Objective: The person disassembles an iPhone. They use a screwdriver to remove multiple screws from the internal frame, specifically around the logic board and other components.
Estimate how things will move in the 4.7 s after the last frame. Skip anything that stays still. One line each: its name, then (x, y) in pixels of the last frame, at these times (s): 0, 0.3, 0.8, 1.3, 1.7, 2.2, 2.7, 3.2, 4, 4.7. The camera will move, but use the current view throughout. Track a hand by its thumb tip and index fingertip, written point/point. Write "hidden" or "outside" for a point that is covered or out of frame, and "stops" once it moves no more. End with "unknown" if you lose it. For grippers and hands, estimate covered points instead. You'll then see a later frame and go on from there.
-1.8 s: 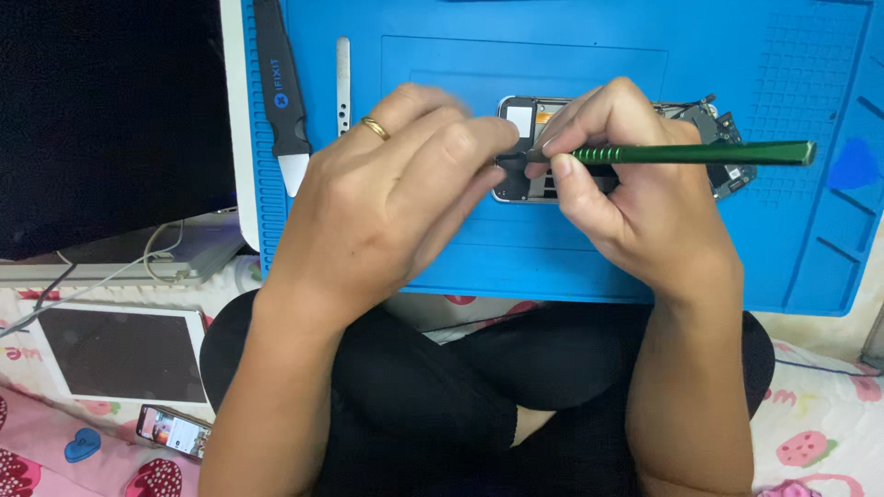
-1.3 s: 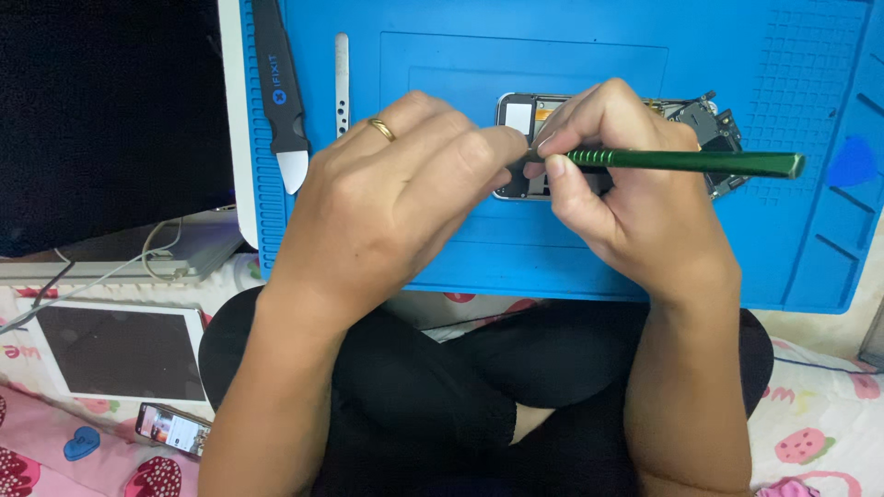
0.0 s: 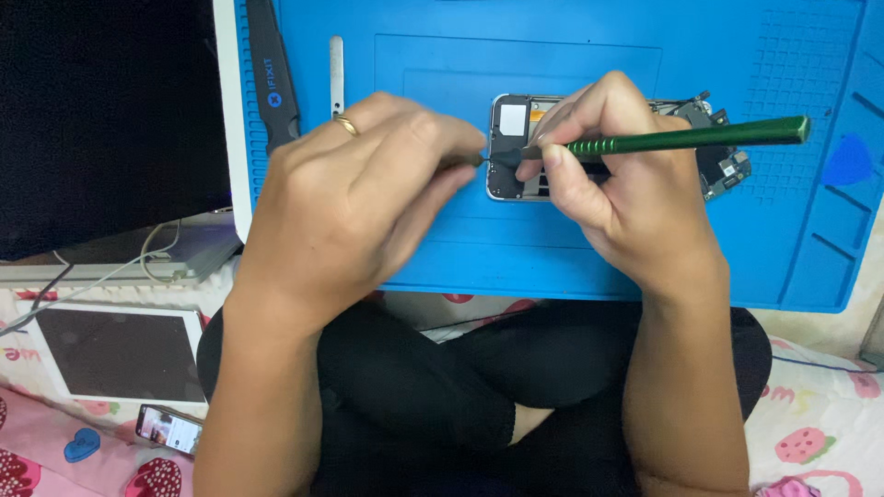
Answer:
green-handled pry blade tool: (652, 141) (654, 139) (654, 136) (656, 135) (675, 133) outside outside outside (311, 48) (327, 115)
bronze precision screwdriver: (456, 162) (454, 162) (432, 151) (429, 154) (421, 151) (572, 12) hidden hidden (213, 76) (351, 23)
left hand: (467, 160)/(464, 156) (473, 163)/(465, 158) (457, 165)/(464, 129) (473, 164)/(438, 149) (465, 163)/(431, 143) (560, 2)/outside outside outside (304, 160)/(287, 182) (434, 128)/(442, 5)
right hand: (544, 145)/(565, 153) (545, 141)/(567, 153) (547, 141)/(567, 152) (547, 144)/(567, 152) (568, 138)/(580, 143) outside outside outside (598, 154)/(629, 121) (513, 227)/(545, 112)

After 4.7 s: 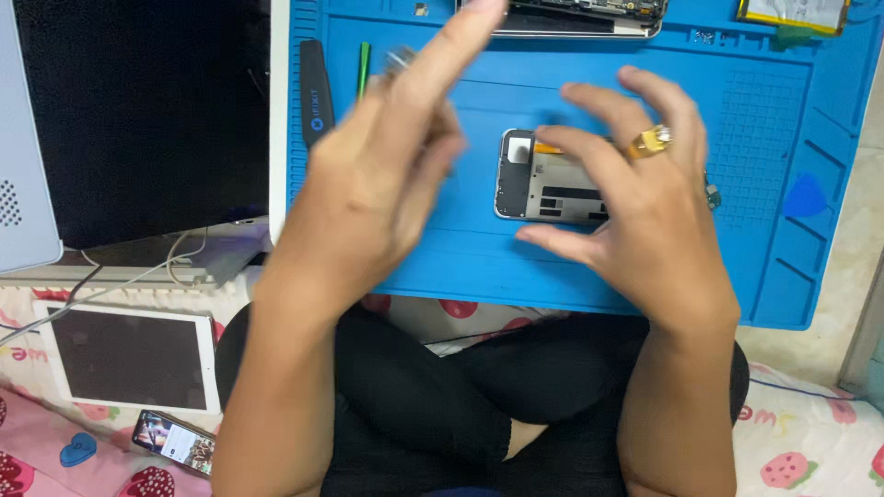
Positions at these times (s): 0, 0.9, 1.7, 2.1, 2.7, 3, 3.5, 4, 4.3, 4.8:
bronze precision screwdriver: (401, 66) (527, 171) hidden hidden hidden hidden hidden hidden hidden (520, 167)
left hand: (456, 149)/(474, 58) (525, 200)/(533, 141) (531, 212)/(572, 199) (539, 213)/(571, 186) (533, 227)/(581, 190) (525, 223)/(580, 193) (538, 227)/(585, 194) (534, 206)/(570, 175) (532, 198)/(570, 165) (527, 188)/(517, 126)
right hand: (516, 238)/(546, 141) (515, 222)/(531, 149) (512, 207)/(524, 146) (513, 226)/(527, 149) (511, 244)/(530, 169) (508, 243)/(524, 175) (515, 237)/(530, 167) (517, 231)/(528, 159) (515, 231)/(531, 153) (520, 205)/(542, 205)

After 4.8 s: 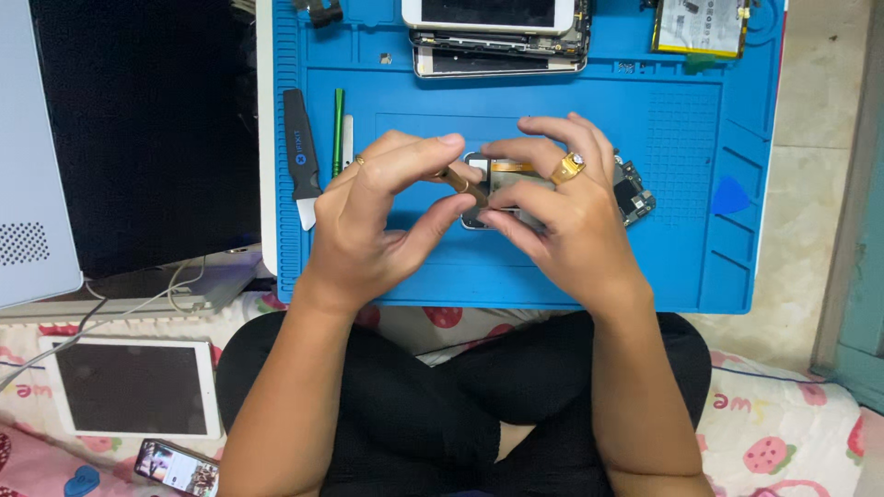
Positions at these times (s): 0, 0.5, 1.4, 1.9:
bronze precision screwdriver: (461, 185) (436, 166) (447, 134) (484, 158)
left hand: (472, 202)/(452, 153) (460, 188)/(433, 137) (463, 152)/(447, 99) (494, 168)/(497, 123)
right hand: (477, 218)/(495, 216) (653, 72)/(664, 62) (524, 211)/(547, 149) (487, 241)/(510, 159)

